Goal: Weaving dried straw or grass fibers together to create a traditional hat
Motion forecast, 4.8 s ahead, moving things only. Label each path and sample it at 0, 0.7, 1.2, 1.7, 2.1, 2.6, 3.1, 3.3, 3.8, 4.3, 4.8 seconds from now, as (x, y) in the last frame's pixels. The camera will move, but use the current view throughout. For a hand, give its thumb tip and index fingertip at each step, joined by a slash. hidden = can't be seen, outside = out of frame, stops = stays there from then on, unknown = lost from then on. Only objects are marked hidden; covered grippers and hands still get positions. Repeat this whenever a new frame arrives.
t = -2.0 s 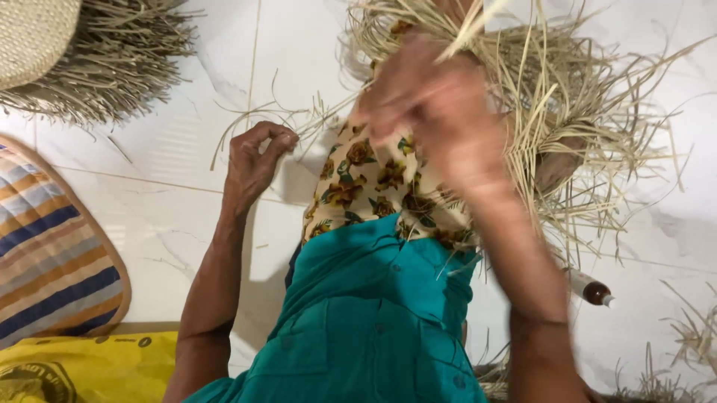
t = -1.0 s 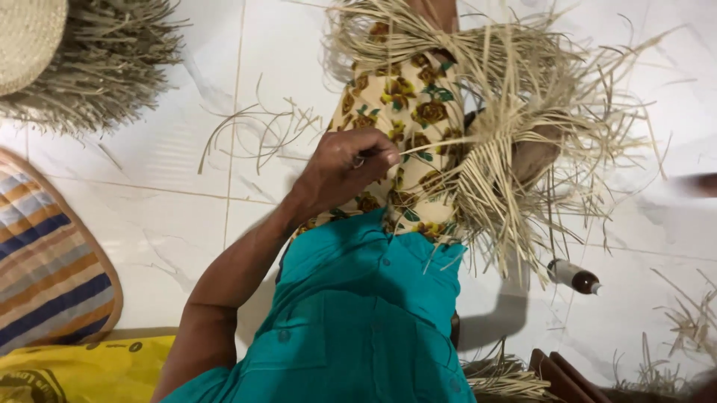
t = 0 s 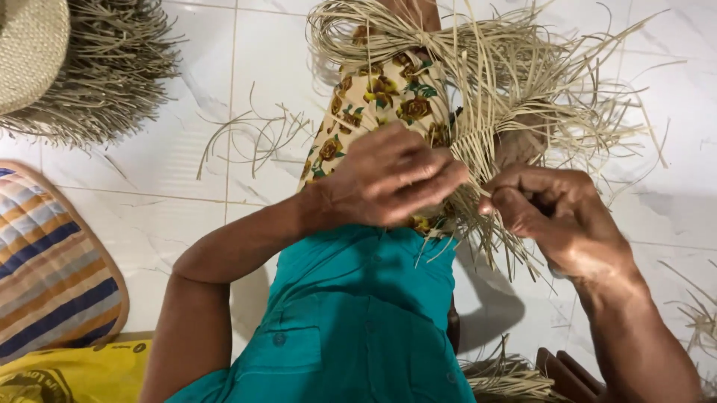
partly woven straw hat on wooden form: (504, 140) (504, 140) (504, 140) (495, 142) (487, 137) (481, 135) stops
left hand: (456, 175)/(455, 169) (324, 104)/(335, 68) (428, 180)/(433, 182) (455, 170)/(446, 171) (437, 150)/(431, 149) (376, 144)/(379, 141) (413, 159)/(421, 138) (435, 146)/(435, 124) (436, 125)/(439, 128) (435, 128)/(435, 123) (435, 136)/(435, 131)
right hand: (506, 215)/(492, 200) (580, 226)/(572, 222) unknown

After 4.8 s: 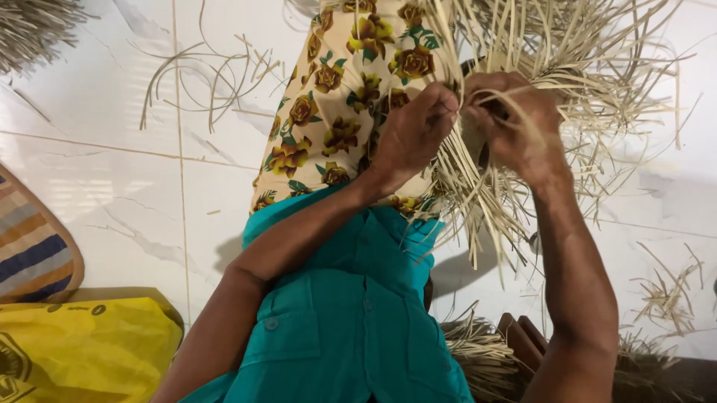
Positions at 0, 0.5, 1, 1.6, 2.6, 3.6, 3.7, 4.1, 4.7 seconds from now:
partly woven straw hat on wooden form: (502, 112) (504, 107) (509, 108) (512, 109) (510, 114) (517, 117) (515, 118) (522, 122) (522, 122)
left hand: (451, 116)/(453, 110) (455, 106)/(451, 92) (452, 98)/(457, 102) (451, 105)/(447, 112) (458, 101)/(444, 117) (489, 166)/(492, 165) (493, 168)/(491, 178) (457, 191)/(466, 196) (296, 126)/(296, 123)
right hand: (470, 108)/(467, 95) (460, 115)/(460, 114) (458, 130)/(461, 120) (475, 157)/(458, 148) (485, 202)/(487, 192) (518, 136)/(521, 158) (510, 135)/(524, 159) (406, 250)/(401, 250) (504, 181)/(508, 164)

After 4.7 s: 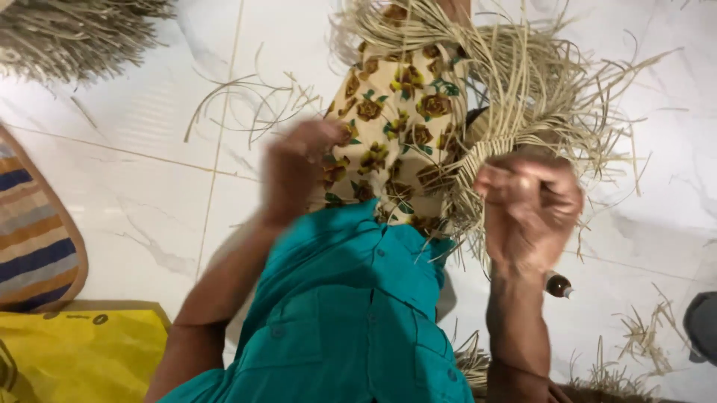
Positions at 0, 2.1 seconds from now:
left hand: (334, 135)/(335, 133) (242, 119)/(237, 116)
right hand: (515, 187)/(520, 173) (644, 354)/(653, 351)

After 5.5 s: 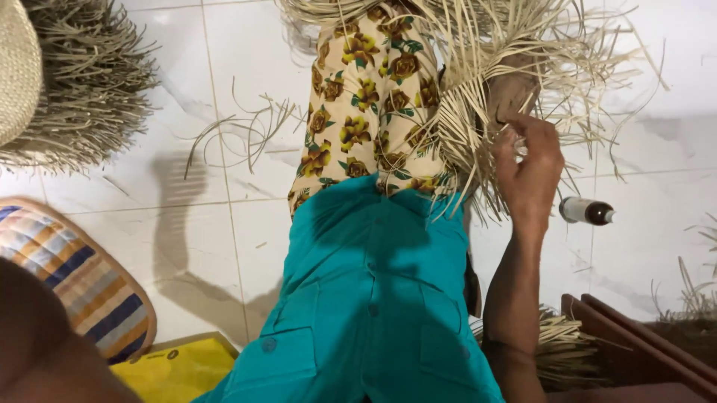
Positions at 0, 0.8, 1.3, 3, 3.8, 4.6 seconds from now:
partly woven straw hat on wooden form: (495, 98) (506, 93) (496, 89) (484, 92) (496, 85) (482, 79)
right hand: (509, 129)/(507, 117) (473, 133)/(497, 108) (420, 167)/(440, 130) unknown

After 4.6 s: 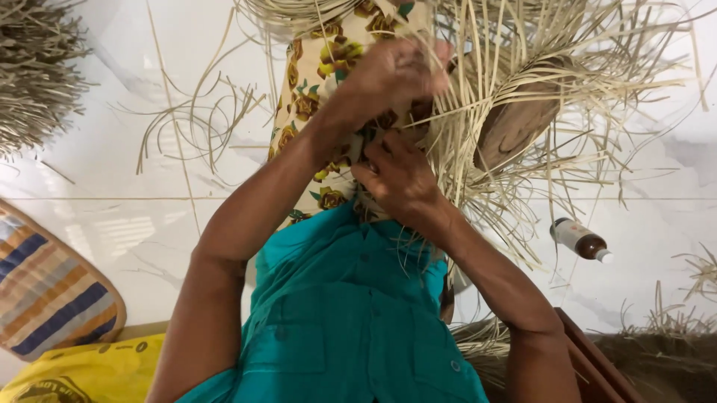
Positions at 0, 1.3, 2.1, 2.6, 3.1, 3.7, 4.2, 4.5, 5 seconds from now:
partly woven straw hat on wooden form: (502, 114) (482, 101) (483, 103) (486, 109) stops
left hand: (446, 91)/(447, 75) (414, 118)/(420, 118) (422, 109)/(424, 113) (431, 109)/(429, 121) (434, 116)/(422, 124) (434, 105)/(426, 123) (435, 115)/(436, 115) (445, 110)/(434, 123) (447, 103)/(444, 111)
right hand: (364, 161)/(358, 160) (442, 104)/(457, 88) (453, 111)/(453, 90) (455, 107)/(460, 98) (438, 93)/(446, 71) (431, 135)/(442, 121) (461, 109)/(459, 90) (442, 107)/(452, 107) (449, 118)/(451, 119)

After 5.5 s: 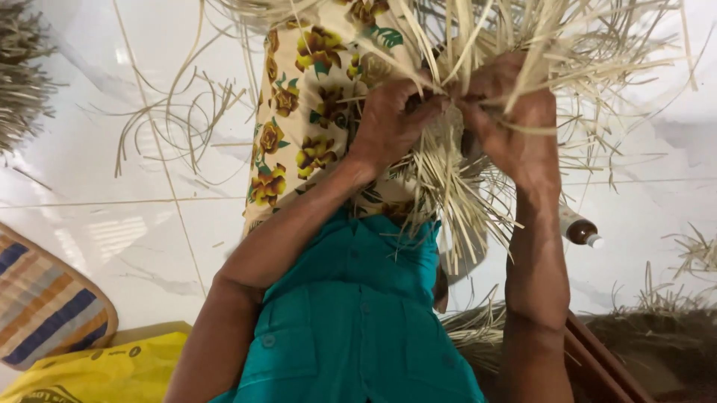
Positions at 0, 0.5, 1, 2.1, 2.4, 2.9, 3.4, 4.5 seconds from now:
left hand: (445, 105)/(446, 94) (455, 98)/(448, 104) (458, 107)/(444, 102) (456, 91)/(454, 89) (456, 95)/(444, 91) (468, 94)/(435, 100) (475, 94)/(455, 107) (482, 96)/(449, 93)
right hand: (461, 104)/(472, 97) (475, 89)/(480, 94) (462, 71)/(468, 79) (472, 130)/(462, 117) (453, 66)/(463, 69) (484, 102)/(468, 87) (479, 105)/(477, 111) (494, 63)/(491, 63)

